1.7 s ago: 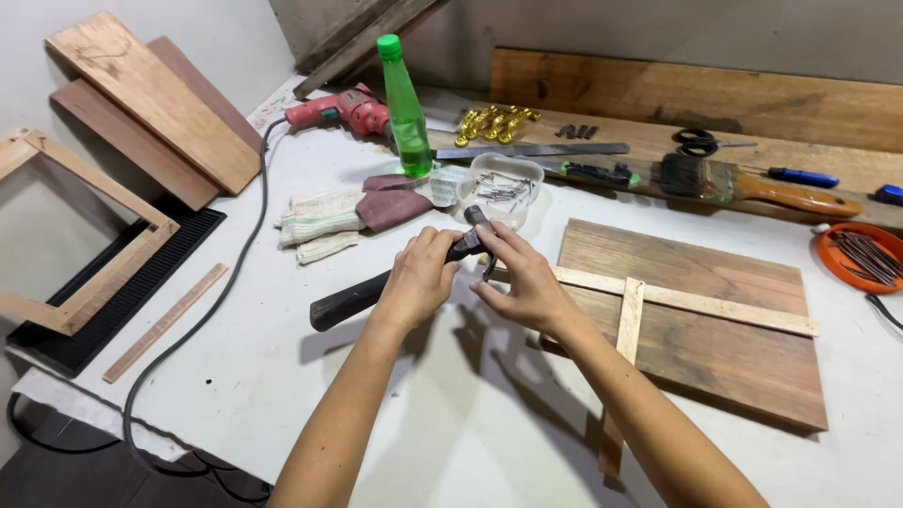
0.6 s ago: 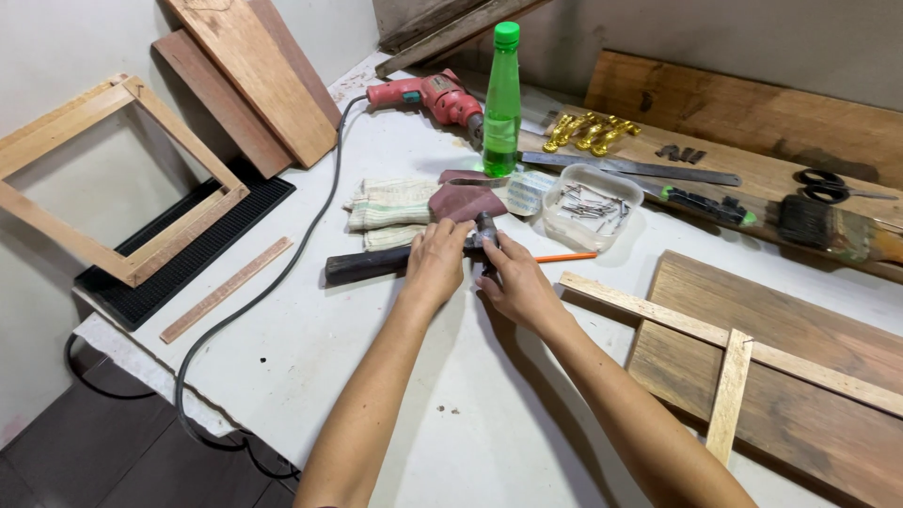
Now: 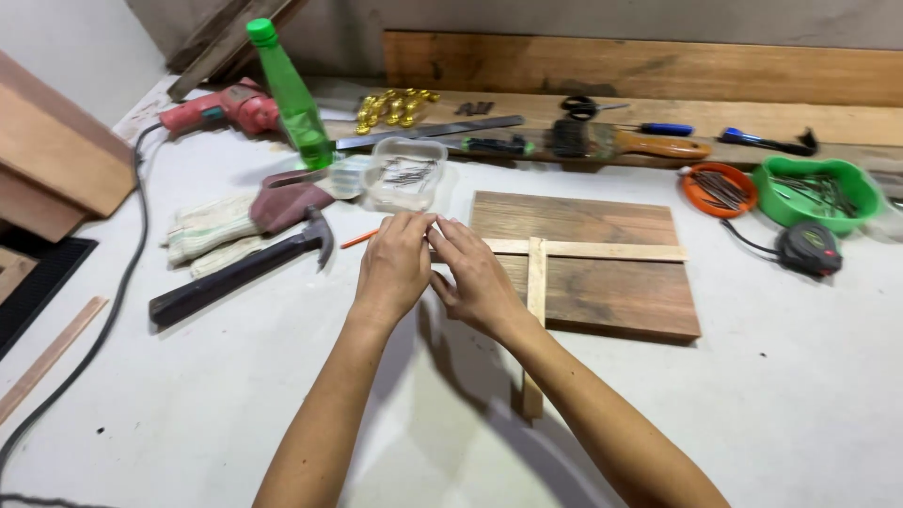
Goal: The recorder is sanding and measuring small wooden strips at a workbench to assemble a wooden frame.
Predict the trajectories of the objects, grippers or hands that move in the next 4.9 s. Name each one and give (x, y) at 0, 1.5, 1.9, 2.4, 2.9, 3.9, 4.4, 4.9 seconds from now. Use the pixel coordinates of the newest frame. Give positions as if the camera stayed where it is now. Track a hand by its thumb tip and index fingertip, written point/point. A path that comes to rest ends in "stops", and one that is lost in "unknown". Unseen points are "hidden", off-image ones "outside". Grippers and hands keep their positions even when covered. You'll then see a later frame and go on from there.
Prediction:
left hand: (421, 240)/(432, 217) outside outside outside outside outside outside outside
right hand: (433, 277)/(431, 227) outside outside outside outside outside outside outside

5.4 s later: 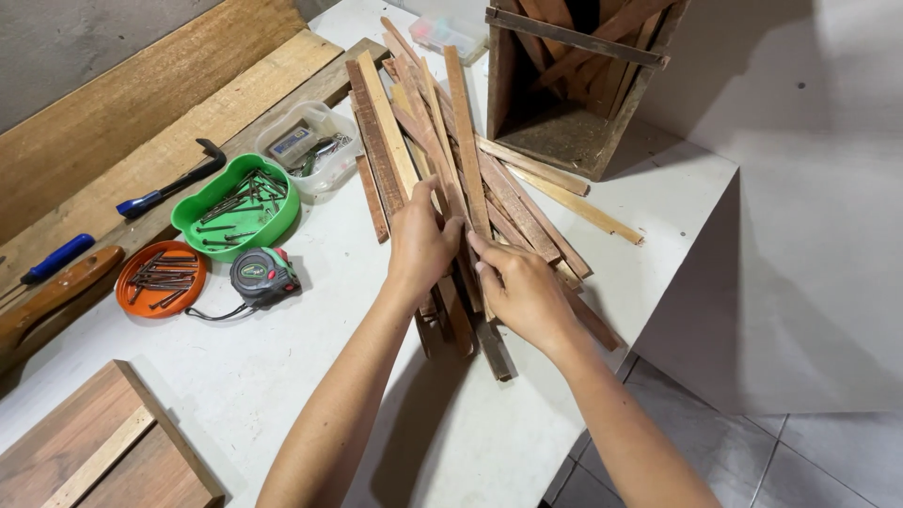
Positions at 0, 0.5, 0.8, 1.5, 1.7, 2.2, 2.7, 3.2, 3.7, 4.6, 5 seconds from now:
short tan wooden strip with a chipped end: (531, 295) (531, 295) (531, 295) (531, 295) (531, 295) (531, 295) (531, 295) (531, 295) (514, 275) (485, 237) (483, 231)
narrow light wooden strip: (391, 138) (391, 138) (391, 138) (376, 129) (364, 135) (368, 139) (364, 148) (359, 152) (352, 158) (336, 144) (361, 159)
left hand: (456, 219)/(437, 180) (510, 236)/(517, 211) (487, 236)/(490, 208) (454, 231)/(447, 215) (453, 236)/(439, 211) (408, 228)/(390, 201) (408, 239)/(377, 206) (390, 243)/(362, 208) (380, 250)/(361, 211) (352, 237)/(348, 214) (394, 247)/(391, 227)
right hand: (483, 266)/(473, 232) (557, 234)/(557, 216) (567, 230)/(558, 214) (495, 244)/(509, 197) (509, 227)/(511, 196) (533, 212)/(509, 211) (519, 219)/(519, 216) (513, 209)/(506, 188) (482, 249)/(463, 227) (480, 218)/(476, 193) (487, 211)/(474, 187)

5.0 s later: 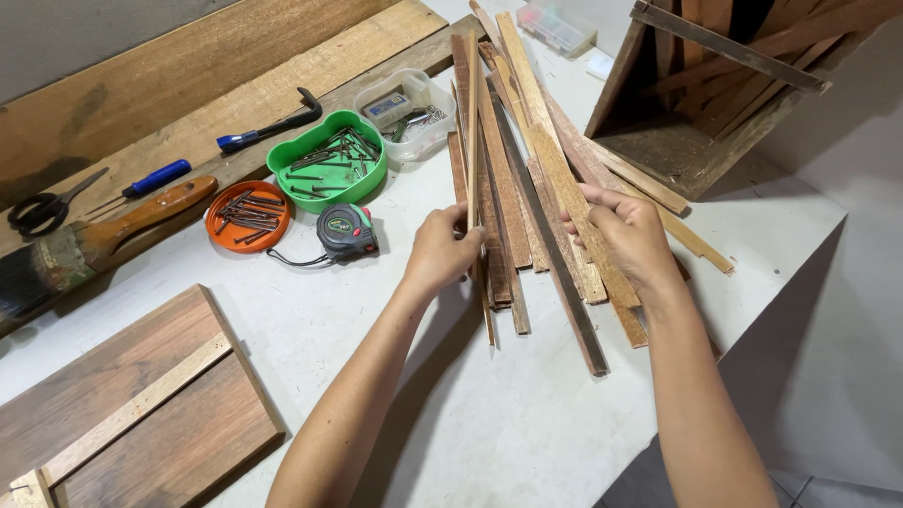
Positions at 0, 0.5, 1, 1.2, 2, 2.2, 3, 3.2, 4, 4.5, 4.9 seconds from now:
short tan wooden strip with a chipped end: (586, 234) (512, 208) (482, 222) (491, 222) (490, 210) (493, 215) (141, 337) outside outside outside outside
long pale wooden strip: (540, 131) (540, 131) (540, 131) (540, 131) (534, 147) (536, 152) (329, 293) (329, 293) hidden hidden hidden
left hand: (481, 232)/(478, 212) (475, 210)/(478, 193) (481, 210)/(471, 214) (494, 203)/(476, 184) (496, 235)/(465, 194) (502, 227)/(472, 188) (234, 306)/(221, 296) (100, 376)/(114, 372) outside outside outside
right hand: (589, 215)/(577, 188) (530, 218)/(520, 193) (509, 228)/(499, 205) (530, 260)/(530, 231) (610, 225)/(606, 214) (615, 226)/(608, 211) (250, 346)/(240, 302) (148, 409)/(133, 366) outside outside outside

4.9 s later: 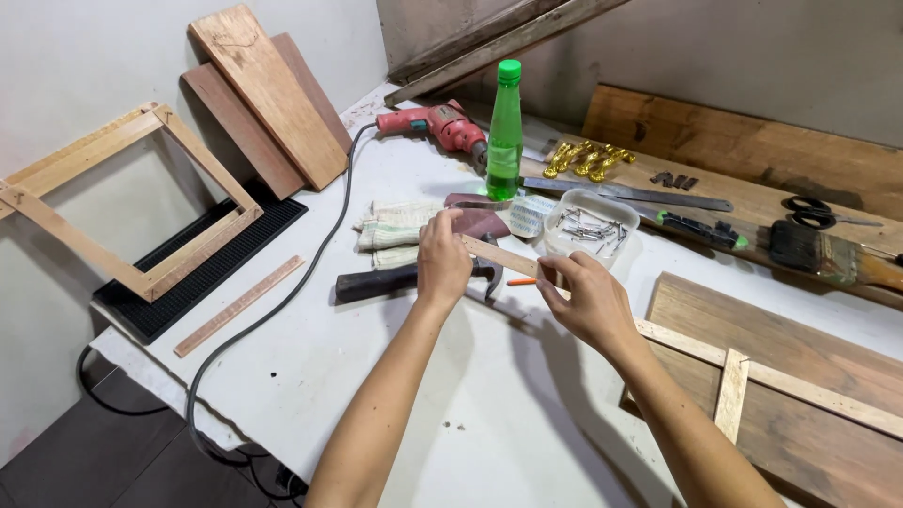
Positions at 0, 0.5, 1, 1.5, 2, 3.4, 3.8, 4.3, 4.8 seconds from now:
folded maroon sandpaper: (480, 223) (489, 222) (485, 246) (456, 307) (452, 325) (413, 305) (472, 312) (414, 281) (410, 283)
short tan wooden strip with a chipped end: (508, 260) (526, 259) (512, 296) (463, 337) (435, 336) (435, 333) (435, 324) (445, 330) (464, 330)
left hand: (457, 237)/(458, 214) (477, 231)/(481, 209) (465, 258)/(476, 212) (462, 342)/(448, 311) (450, 360)/(444, 336) (407, 339)/(400, 323) (463, 349)/(461, 326) (412, 314)/(406, 291) (409, 315)/(406, 298)
right hand: (542, 285)/(543, 264) (559, 281)/(558, 261) (526, 321)/(535, 301) (493, 360)/(497, 341) (471, 358)/(475, 345) (461, 354)/(466, 336) (481, 354)/(480, 346) (479, 357)/(482, 335) (503, 359)/(508, 342)

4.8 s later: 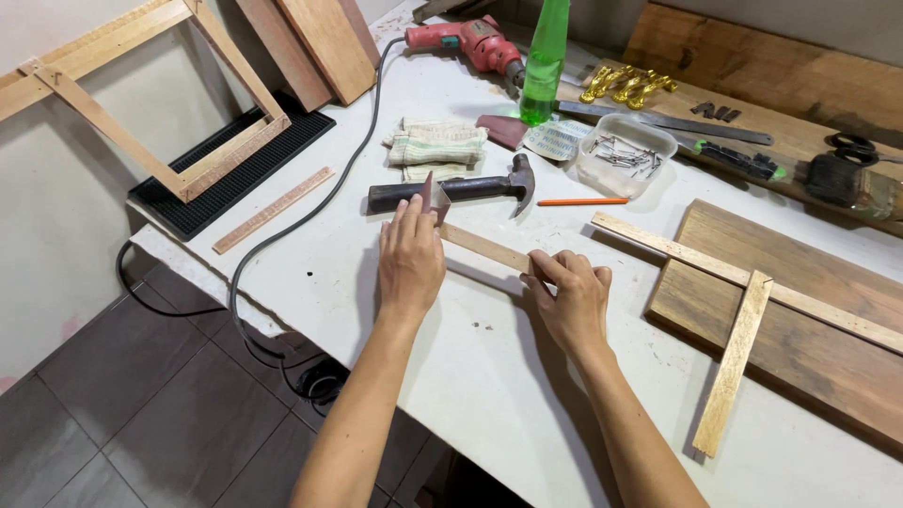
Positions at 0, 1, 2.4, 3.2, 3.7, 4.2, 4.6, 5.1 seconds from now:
folded maroon sandpaper: (433, 202) (520, 222) (712, 280) (785, 337) (835, 341) outside (888, 371) outside
short tan wooden strip with a chipped end: (487, 248) (526, 251) (693, 309) (790, 336) (820, 341) (848, 355) (884, 371) outside
left hand: (433, 231)/(431, 214) (511, 254)/(517, 236) (703, 308)/(699, 283) (748, 322)/(769, 277) (761, 331)/(799, 308) (777, 331)/(795, 323) (795, 353)/(833, 330) (855, 370)/(887, 346)
right hand: (524, 279)/(530, 263) (543, 276)/(554, 257) (701, 331)/(722, 301) (753, 357)/(781, 315) (787, 367)/(828, 315) (894, 396)/outside (851, 386)/(879, 349) (871, 401)/outside

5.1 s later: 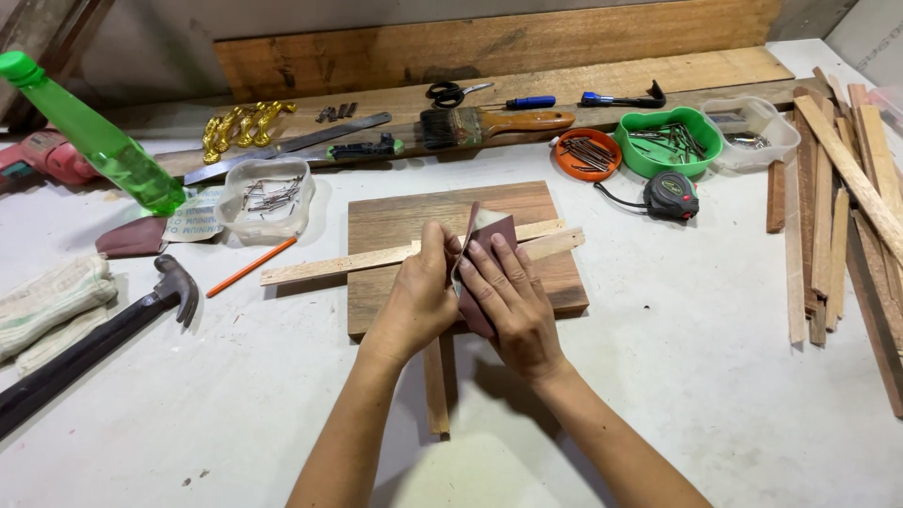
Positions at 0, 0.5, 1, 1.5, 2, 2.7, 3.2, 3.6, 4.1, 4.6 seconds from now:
folded maroon sandpaper: (485, 268) (574, 244) (568, 259) (547, 269) (626, 256) (636, 267) (714, 269) (690, 276) (715, 282) (790, 296)
short tan wooden strip with a chipped end: (501, 260) (512, 255) (530, 261) (556, 264) (575, 266) (604, 261) (659, 266) (686, 274) (737, 283) (754, 296)
left hand: (452, 277)/(450, 249) (448, 277)/(457, 254) (472, 281)/(479, 249) (502, 279)/(508, 256) (516, 263)/(529, 263) (560, 269)/(563, 267) (583, 280)/(590, 274) (639, 285)/(636, 257) (666, 291)/(675, 259) (694, 295)/(704, 266)
right hand: (467, 296)/(465, 259) (555, 265)/(555, 231) (557, 278)/(548, 245) (531, 290)/(530, 253) (600, 277)/(610, 237) (619, 286)/(620, 251) (688, 283)/(694, 249) (681, 297)/(670, 258) (699, 302)/(698, 264) (767, 310)/(772, 277)

